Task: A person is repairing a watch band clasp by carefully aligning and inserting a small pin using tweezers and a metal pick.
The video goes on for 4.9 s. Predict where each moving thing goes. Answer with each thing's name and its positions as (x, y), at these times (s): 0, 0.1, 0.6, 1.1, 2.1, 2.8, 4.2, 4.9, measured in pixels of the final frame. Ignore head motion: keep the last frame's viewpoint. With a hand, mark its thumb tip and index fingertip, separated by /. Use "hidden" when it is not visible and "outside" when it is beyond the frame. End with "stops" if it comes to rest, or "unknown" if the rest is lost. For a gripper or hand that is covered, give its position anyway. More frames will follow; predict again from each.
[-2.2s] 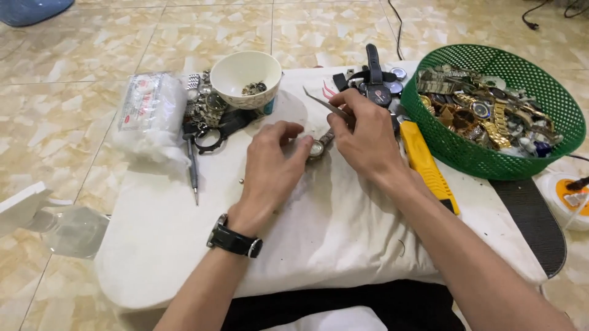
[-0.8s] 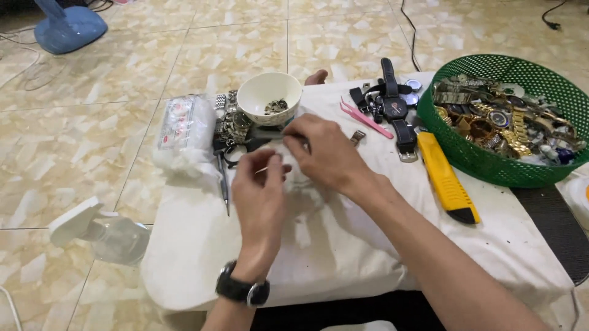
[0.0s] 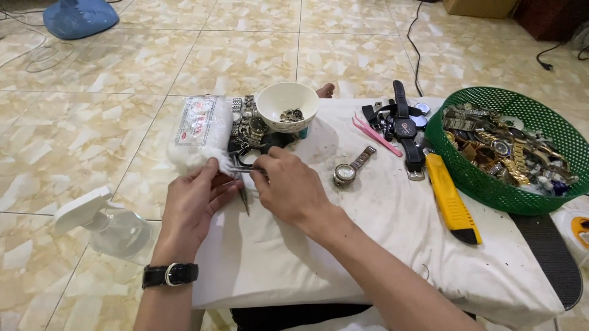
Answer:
curved metal tweezers: (245, 170) (244, 169) (246, 180) (254, 176) (223, 170) (193, 179) (176, 190) (154, 196)
plastic bag of cotton wool: (201, 132) (201, 131) (201, 132) (215, 125) (217, 129) stops
small cotton tuft: hidden hidden (225, 178) (225, 168) (202, 160) (174, 170) (155, 183) (136, 189)
left hand: (212, 159)/(225, 169) (213, 159)/(226, 168) (214, 164)/(227, 172) (200, 163)/(218, 178) (179, 175)/(184, 169) (155, 179)/(165, 171) (142, 183)/(152, 165) (133, 212)/(40, 226)
right hand: (256, 173)/(259, 172) (252, 174)/(255, 172) (258, 182)/(262, 180) (266, 181)/(267, 180) (230, 182)/(235, 174) (199, 183)/(198, 179) (186, 196)/(187, 191) (160, 202)/(164, 208)

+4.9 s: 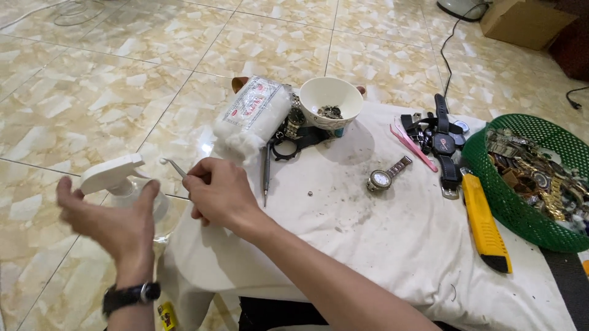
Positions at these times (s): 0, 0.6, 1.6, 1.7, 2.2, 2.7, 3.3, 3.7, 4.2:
silver metal-band wristwatch: (383, 178) (383, 178) (383, 178) (383, 178) (383, 178) (383, 178) (366, 166) (363, 164) (363, 162)
curved metal tweezers: (180, 171) (160, 169) (158, 167) (158, 168) (185, 153) (384, 148) (409, 171) (384, 170) (379, 166)
small cotton tuft: (164, 161) (147, 157) (146, 156) (146, 156) (170, 140) (278, 147) (393, 154) (368, 158) (363, 152)
left hand: (151, 184)/(60, 181) (151, 172)/(87, 170) (146, 175)/(91, 169) (146, 175)/(91, 170) (148, 184)/(52, 174) (298, 154)/(289, 140) (363, 178)/(360, 153) (364, 178)/(354, 155) (364, 175)/(348, 153)
right hand: (186, 178)/(188, 184) (166, 177)/(168, 185) (162, 176)/(165, 183) (161, 176)/(165, 184) (192, 161)/(194, 166) (384, 156)/(382, 150) (415, 181)/(414, 174) (392, 178)/(391, 173) (386, 174)/(385, 169)

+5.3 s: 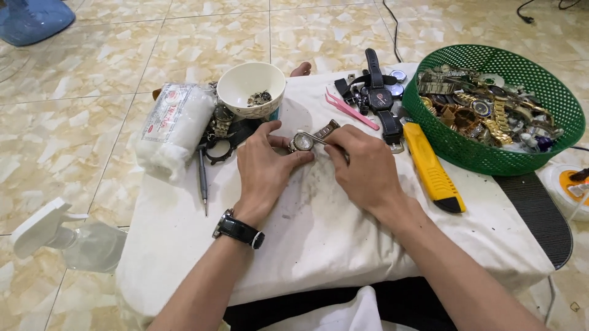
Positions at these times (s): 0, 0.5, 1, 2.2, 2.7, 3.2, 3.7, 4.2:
left hand: (311, 157)/(278, 124) (310, 156)/(282, 124) (310, 150)/(292, 138) (306, 148)/(302, 139) (309, 149)/(299, 140) stops
right hand: (327, 148)/(325, 145) (327, 150)/(325, 146) (332, 157)/(333, 154) (323, 155)/(321, 151) (332, 156)/(331, 153) (334, 156)/(334, 155) (334, 156)/(334, 155) (324, 148)/(325, 145)

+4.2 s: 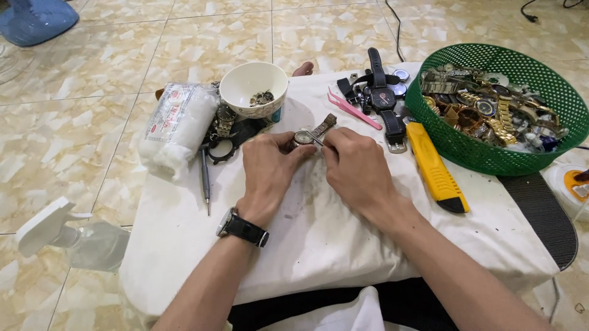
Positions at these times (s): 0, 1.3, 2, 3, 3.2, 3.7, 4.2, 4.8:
right hand: (326, 147)/(327, 144) (324, 151)/(324, 150) (327, 151)/(329, 150) (322, 152)/(323, 151) (322, 150)/(324, 149) (322, 154)/(325, 153) (323, 159)/(324, 157) (323, 154)/(324, 150)

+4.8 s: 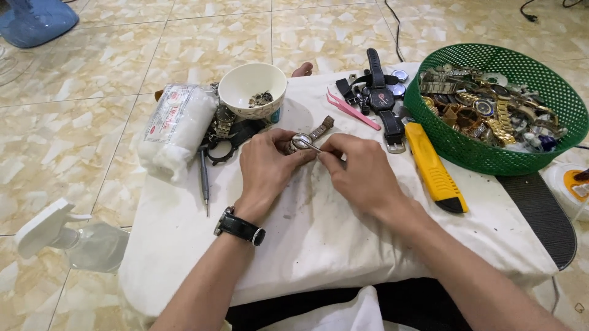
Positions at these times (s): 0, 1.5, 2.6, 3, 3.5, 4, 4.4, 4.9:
curved metal tweezers: (314, 148) (318, 142) (328, 139) (326, 137) (323, 138) (318, 135) (319, 134) (323, 135)
small cotton tuft: (298, 139) (301, 134) (315, 129) (311, 128) (309, 128) (302, 125) (305, 125) (308, 125)
left hand: (312, 153)/(295, 138) (310, 145)/(296, 136) (304, 146)/(292, 130) (301, 141)/(293, 127) (297, 135)/(288, 138) stops
right hand: (322, 155)/(323, 151) (328, 146)/(326, 141) (340, 144)/(339, 140) (336, 144)/(337, 141) (332, 146)/(333, 142) (328, 145)/(329, 140) (328, 140)/(328, 137) (333, 142)/(333, 139)

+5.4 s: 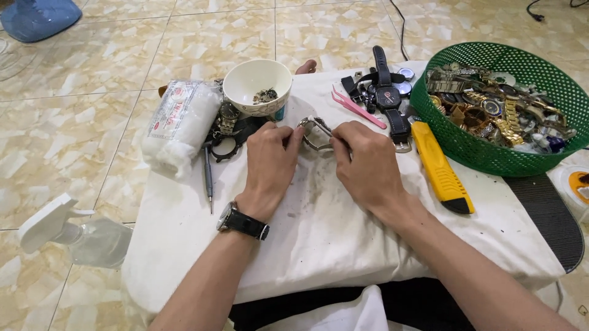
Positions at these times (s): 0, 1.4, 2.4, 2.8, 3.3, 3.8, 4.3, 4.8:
left hand: (303, 130)/(294, 136) (305, 132)/(299, 121) (306, 132)/(300, 125) (306, 131)/(301, 125) (294, 137)/(279, 148) (310, 142)/(289, 153) (295, 130)/(293, 126) (308, 138)/(280, 124)

